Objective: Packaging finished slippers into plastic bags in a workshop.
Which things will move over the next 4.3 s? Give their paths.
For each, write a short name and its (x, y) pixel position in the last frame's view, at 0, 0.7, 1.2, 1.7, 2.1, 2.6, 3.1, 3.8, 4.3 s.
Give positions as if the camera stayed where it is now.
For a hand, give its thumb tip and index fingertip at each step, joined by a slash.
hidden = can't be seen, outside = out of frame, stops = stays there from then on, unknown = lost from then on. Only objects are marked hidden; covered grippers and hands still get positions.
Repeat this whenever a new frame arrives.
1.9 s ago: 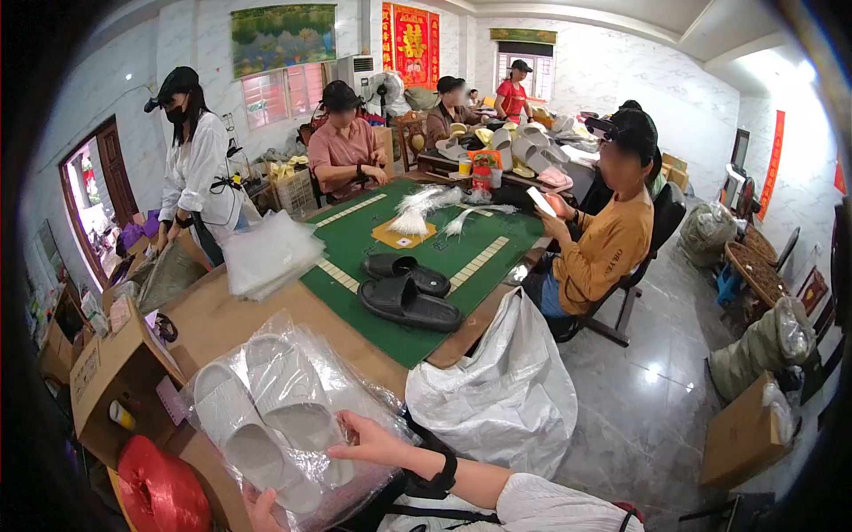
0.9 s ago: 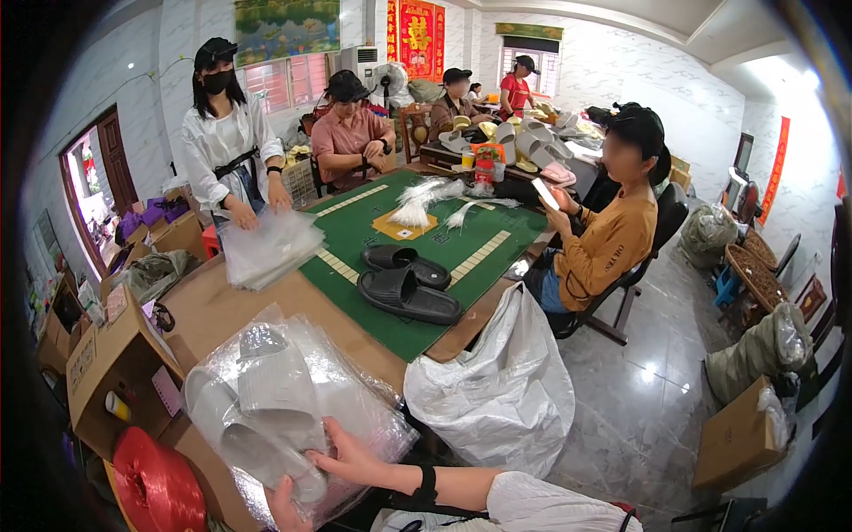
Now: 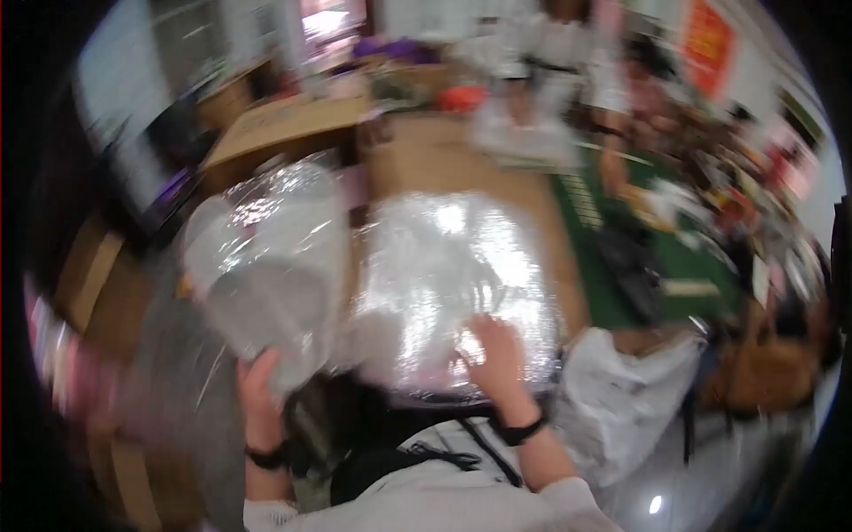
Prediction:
bagged pair of light grey slippers: (270, 277) (270, 435) (325, 427) hidden hidden hidden hidden hidden hidden
left hand: (272, 356)/(263, 329) (265, 461)/(256, 442) (325, 417)/(330, 422) (291, 427)/(292, 426) (335, 368)/(332, 347) (428, 343)/(432, 313) (305, 369)/(307, 360) (399, 352)/(405, 326) (401, 350)/(406, 330)
right hand: (461, 351)/(473, 324) (473, 348)/(480, 318) (478, 349)/(485, 320) (449, 352)/(461, 323) (453, 349)/(467, 321) (453, 349)/(468, 321) (453, 349)/(468, 319) (735, 283)/(746, 284) (765, 293)/(757, 298)

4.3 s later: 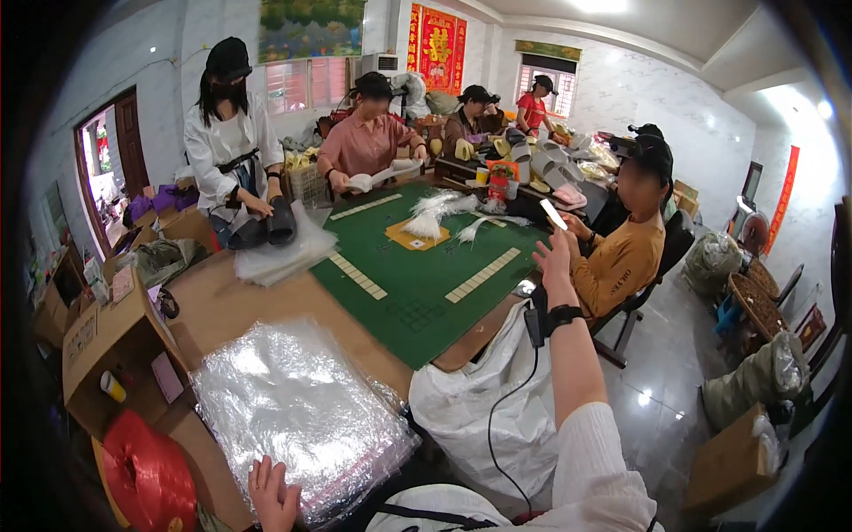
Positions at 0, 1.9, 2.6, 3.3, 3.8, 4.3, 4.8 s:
pair of light grey slippers: hidden hidden (488, 191) (488, 191) (373, 314) (364, 316) (291, 436)
left hand: (292, 485)/(282, 468) (303, 490)/(284, 469) (303, 489)/(284, 469) (304, 488)/(284, 468) (304, 490)/(286, 470) (304, 490)/(285, 470) (312, 486)/(288, 462)
right hand: (559, 223)/(557, 230) (312, 478)/(291, 448) (322, 454)/(308, 432) (410, 314)/(410, 296) (378, 314)/(373, 297) (386, 307)/(392, 303) (322, 429)/(329, 415)

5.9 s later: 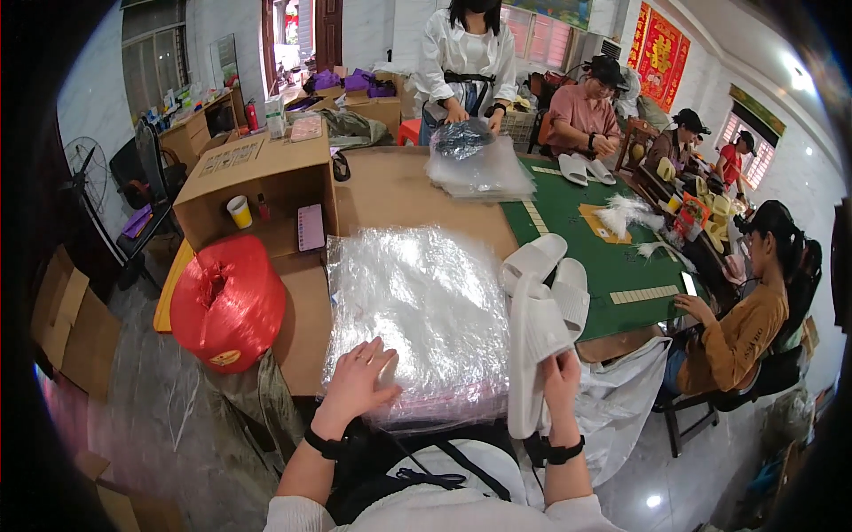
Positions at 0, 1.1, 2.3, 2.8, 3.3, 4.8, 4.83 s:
pair of light grey slippers: (535, 348) (480, 408) (423, 311) stops
left hand: (397, 387)/(392, 353) (413, 361)/(416, 338) (404, 388)/(403, 346) (361, 395)/(366, 352) (357, 388)/(365, 350) (363, 374)/(361, 355) (363, 374)/(362, 355)
right hand: (546, 350)/(547, 348) (491, 421)/(497, 410) (412, 303)/(428, 302) (432, 395)/(430, 357) (447, 374)/(450, 347) (415, 417)/(412, 391) (409, 417)/(404, 392)

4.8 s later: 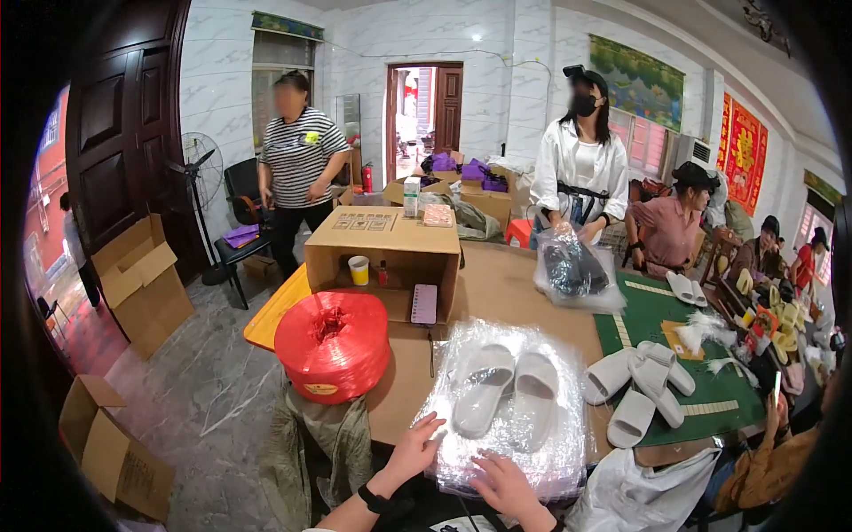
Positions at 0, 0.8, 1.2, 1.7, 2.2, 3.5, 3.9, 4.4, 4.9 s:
left hand: (441, 438)/(444, 422) (421, 436)/(422, 423) (410, 446)/(416, 430) (412, 442)/(419, 430) (409, 446)/(416, 434) (427, 448)/(434, 446) (425, 433)/(426, 437) (425, 421)/(421, 429) (480, 461)/(489, 433)
right hand: (471, 483)/(475, 461) (585, 470)/(586, 456) (556, 481)/(548, 467) (569, 472)/(568, 460) (555, 484)/(549, 476) (562, 459)/(562, 455) (567, 443)/(563, 447) (557, 436)/(557, 444) (556, 436)/(558, 444)

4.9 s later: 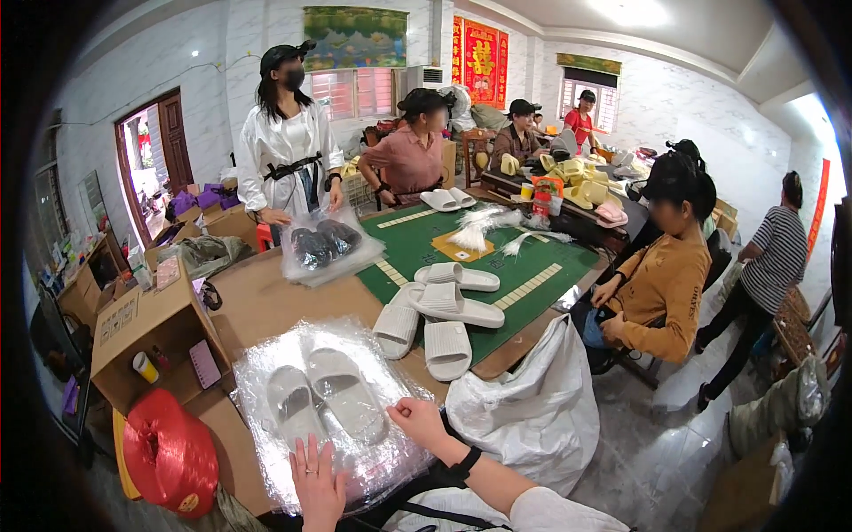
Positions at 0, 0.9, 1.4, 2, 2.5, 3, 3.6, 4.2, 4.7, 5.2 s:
left hand: (345, 476)/(327, 448) (344, 474)/(325, 447) (345, 475)/(327, 450) (347, 476)/(329, 450) (345, 475)/(327, 448) (350, 477)/(330, 449) (347, 474)/(329, 448) (340, 487)/(311, 459) (358, 476)/(331, 443) (332, 488)/(307, 460)
right hand: (388, 409)/(398, 412) (337, 488)/(320, 455) (348, 479)/(336, 444) (371, 445)/(366, 414) (336, 484)/(321, 446) (373, 439)/(372, 406) (340, 476)/(328, 440) (353, 457)/(343, 429) stops

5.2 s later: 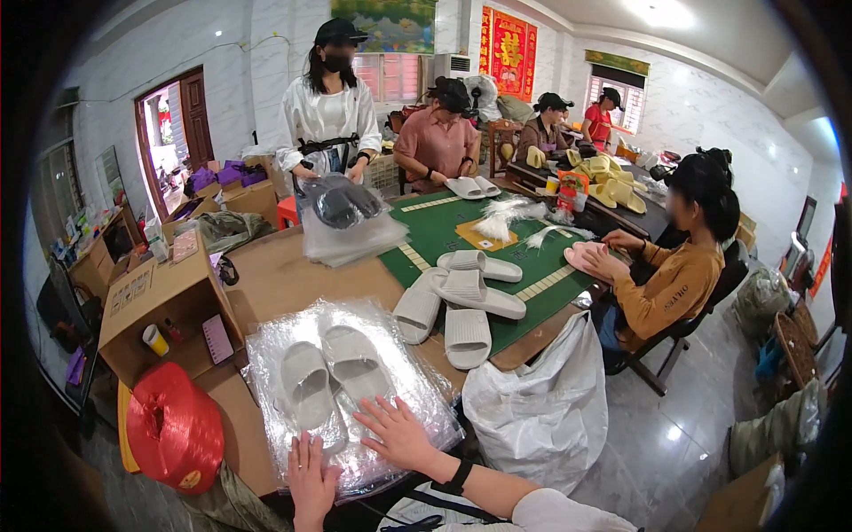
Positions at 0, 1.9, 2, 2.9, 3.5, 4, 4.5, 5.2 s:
left hand: (339, 471)/(316, 441) (347, 465)/(336, 437) (347, 465)/(336, 437) (354, 465)/(336, 436) (353, 465)/(336, 436) (333, 452)/(314, 430) (324, 449)/(282, 428) (314, 437)/(306, 426)
right hand: (363, 440)/(355, 411) (364, 441)/(356, 412) (364, 441)/(356, 412) (364, 441)/(357, 412) (365, 441)/(357, 411) (378, 420)/(380, 397) stops

